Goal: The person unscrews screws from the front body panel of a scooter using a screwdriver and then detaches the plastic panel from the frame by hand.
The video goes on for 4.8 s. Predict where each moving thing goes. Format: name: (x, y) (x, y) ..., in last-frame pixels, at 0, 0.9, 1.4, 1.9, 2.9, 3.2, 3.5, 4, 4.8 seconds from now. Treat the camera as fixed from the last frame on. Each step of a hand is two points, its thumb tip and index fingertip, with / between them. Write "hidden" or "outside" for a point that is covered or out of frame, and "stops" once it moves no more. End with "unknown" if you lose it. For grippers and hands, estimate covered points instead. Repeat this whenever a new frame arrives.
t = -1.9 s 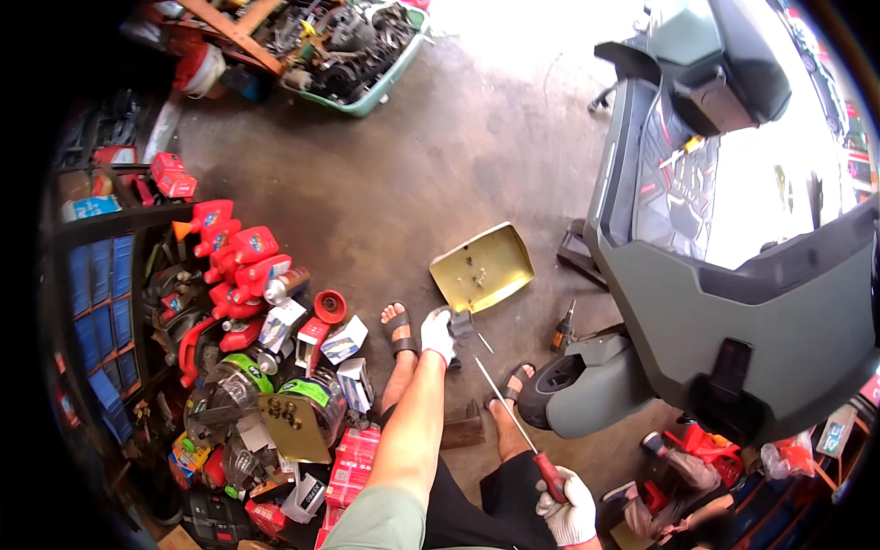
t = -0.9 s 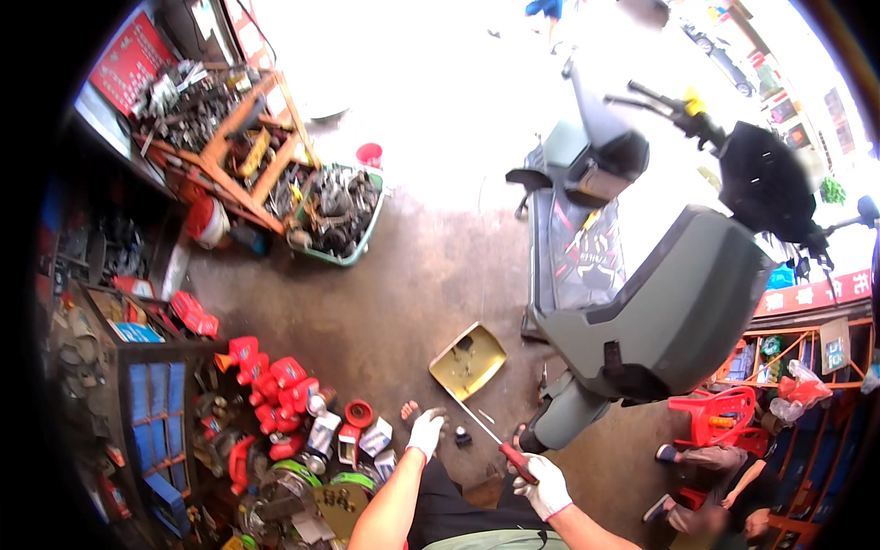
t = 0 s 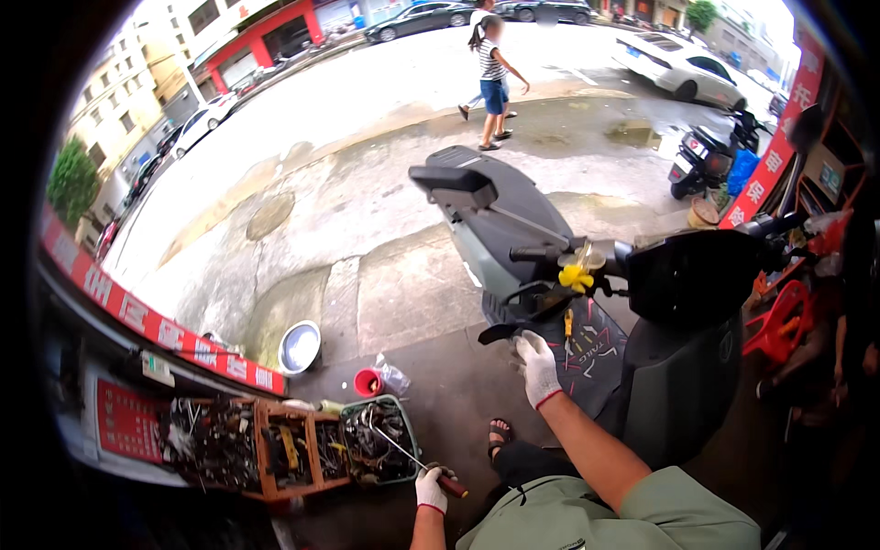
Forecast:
long red-handled screwdriver: (424, 466) (474, 342) (522, 343) (572, 318) (617, 278) stops
left hand: (438, 469)/(435, 463) (473, 357)/(478, 352) (513, 357)/(529, 352) (546, 316)/(571, 317) (578, 243)/(604, 233) (578, 248)/(598, 236) (590, 250)/(596, 250) (586, 243)/(594, 244) (581, 247)/(596, 240)
right hand: (521, 341)/(522, 332) (645, 445)/(642, 439) (728, 448)/(743, 436) (638, 350)/(634, 343) (673, 347)/(666, 341) (672, 346)/(666, 341) (662, 333)/(656, 326) (647, 310)/(639, 303) (648, 312)/(640, 305)

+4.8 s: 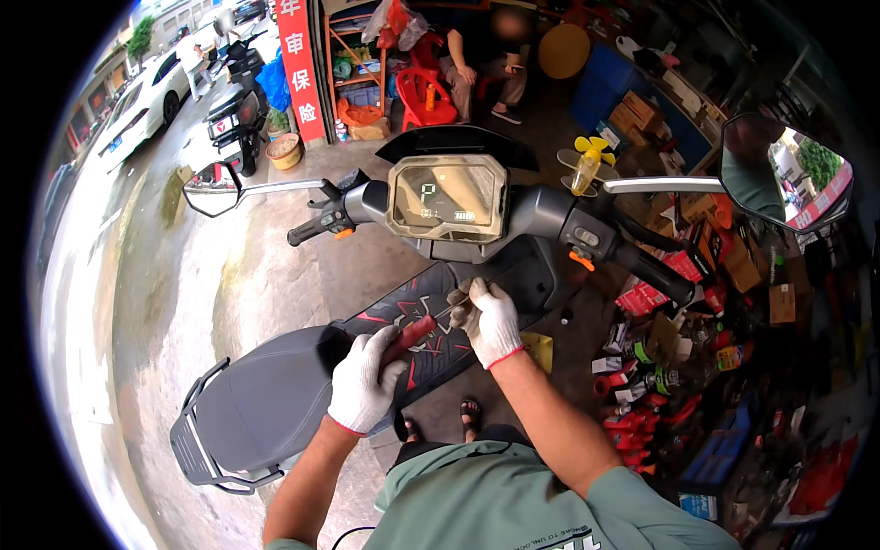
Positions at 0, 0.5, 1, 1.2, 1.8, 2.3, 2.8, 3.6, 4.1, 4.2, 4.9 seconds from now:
left hand: (400, 354)/(387, 330) (386, 351)/(392, 339) (372, 337)/(390, 344) (388, 349)/(382, 330) (373, 336)/(386, 333) (373, 340)/(378, 323) (381, 350)/(381, 329) (383, 353)/(383, 333) (397, 346)/(400, 338) (406, 345)/(397, 330) (421, 350)/(408, 342)
right hand: (476, 279)/(466, 287) (477, 284)/(466, 292) (474, 278)/(463, 286) (475, 279)/(463, 286) (476, 280)/(465, 288) (478, 279)/(467, 287) (480, 276)/(470, 283) (486, 272)/(475, 280) (491, 270)/(479, 279) (491, 270)/(479, 279) (496, 271)/(487, 276)

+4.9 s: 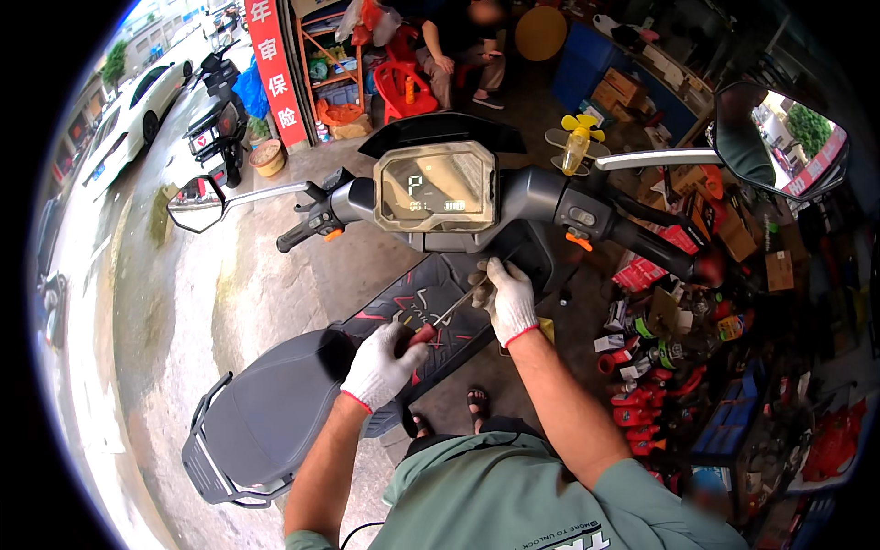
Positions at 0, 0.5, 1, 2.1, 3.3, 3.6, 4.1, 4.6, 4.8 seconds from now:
long red-handled screwdriver: (439, 323) (443, 327) (440, 326) (425, 352) (442, 358) (447, 350) (455, 340) stops
left hand: (424, 346)/(409, 339) (427, 343)/(424, 346) (428, 347)/(430, 345) (414, 372)/(420, 371) (433, 379)/(437, 381) (436, 373)/(440, 371) (447, 365)/(441, 351) stops
right hand: (492, 260)/(483, 265) (544, 257)/(541, 240) (530, 248)/(527, 238) (519, 247)/(524, 235) (533, 243)/(534, 233) (538, 235)/(535, 225) (502, 274)/(495, 276) stops

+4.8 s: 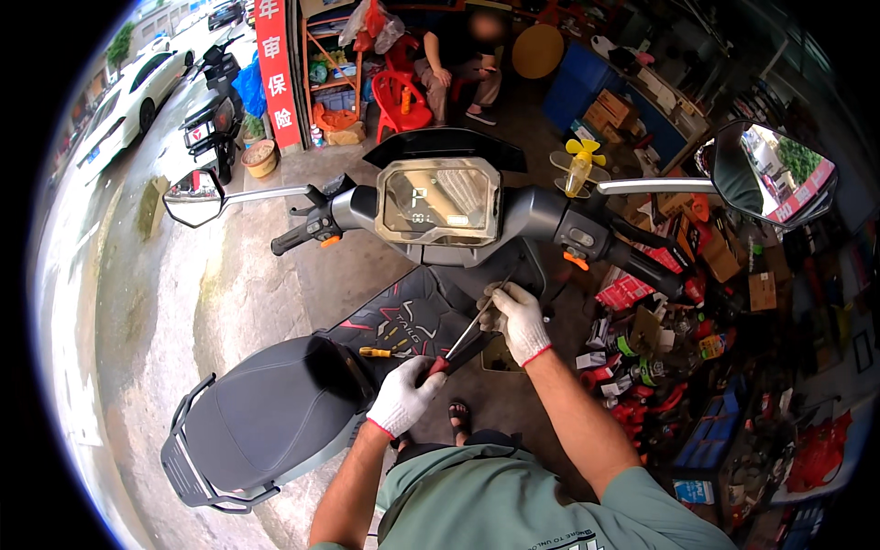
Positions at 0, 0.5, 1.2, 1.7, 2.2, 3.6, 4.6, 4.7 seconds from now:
long red-handled screwdriver: (448, 356) (450, 357) (451, 355) (450, 352) (431, 379) (450, 364) stops
left hand: (442, 379)/(435, 366) (445, 383)/(435, 370) (448, 368)/(444, 366) (445, 363)/(444, 360) (424, 388)/(426, 391) (426, 399)/(419, 378) (393, 386)/(405, 392) (388, 383)/(407, 397)
right hand: (496, 292)/(489, 293) (497, 288)/(490, 290) (512, 287)/(512, 283) (533, 269)/(524, 256) (534, 286)/(530, 281) (520, 298)/(510, 306) (493, 308)/(485, 321) (493, 309)/(485, 321)

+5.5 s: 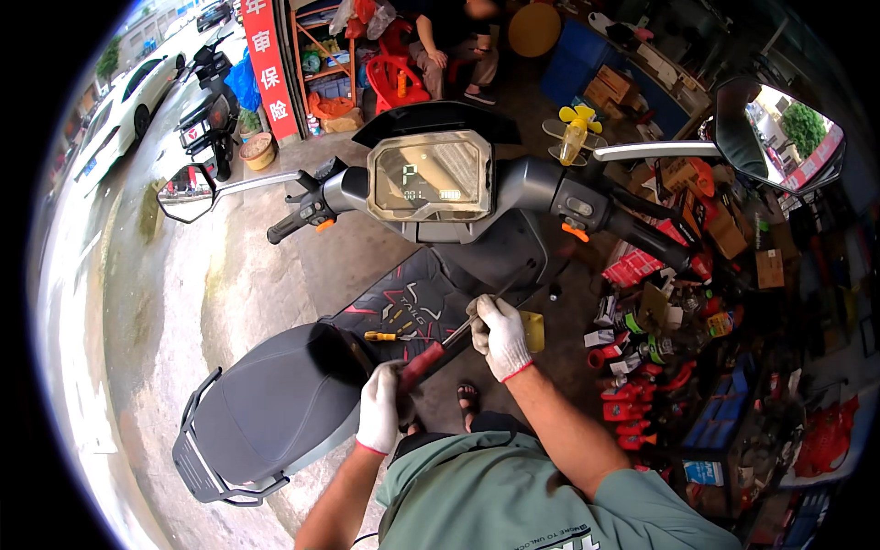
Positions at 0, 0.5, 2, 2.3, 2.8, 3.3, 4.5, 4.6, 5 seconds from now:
left hand: (394, 370)/(407, 367) (409, 378)/(399, 353) (382, 362)/(407, 361) (389, 369)/(410, 365) (389, 373)/(388, 350) (403, 386)/(393, 361) (417, 378)/(406, 355) (418, 373)/(416, 370) (430, 369)/(424, 372)
right hand: (481, 296)/(473, 310) (485, 292)/(477, 304) (494, 285)/(485, 299) (498, 284)/(488, 298) (497, 283)/(487, 297) (493, 288)/(485, 299) (492, 289)/(483, 300) (504, 292)/(496, 298) (546, 278)/(539, 261)

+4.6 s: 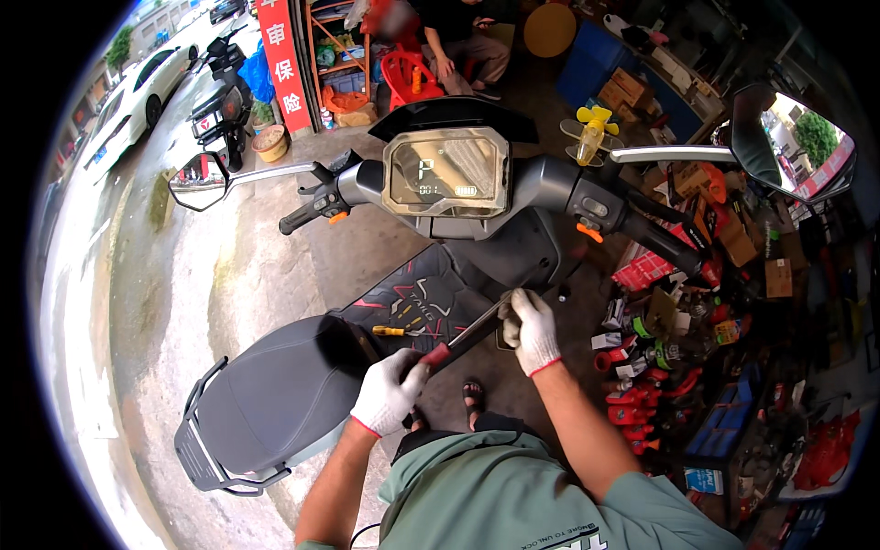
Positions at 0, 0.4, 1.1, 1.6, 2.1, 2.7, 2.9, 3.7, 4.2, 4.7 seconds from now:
long red-handled screwdriver: (452, 344) (457, 347) (457, 346) (461, 346) (455, 345) (435, 417) (469, 412) (517, 385) (527, 363) (538, 330)
left hand: (428, 369)/(425, 366) (439, 365)/(434, 368) (434, 355)/(439, 374) (450, 367)/(445, 354) (438, 348)/(446, 361) (433, 427)/(435, 434) (476, 423)/(476, 429) (450, 398)/(457, 395) (385, 405)/(376, 407) (362, 409)/(362, 414)
right hand: (517, 291)/(508, 297) (559, 279)/(552, 262) (550, 270)/(548, 263) (557, 267)/(551, 263) (552, 265)/(553, 263) (531, 351)/(527, 350) (522, 368)/(516, 373) (501, 372)/(511, 381) (522, 369)/(530, 365) (526, 332)/(534, 330)

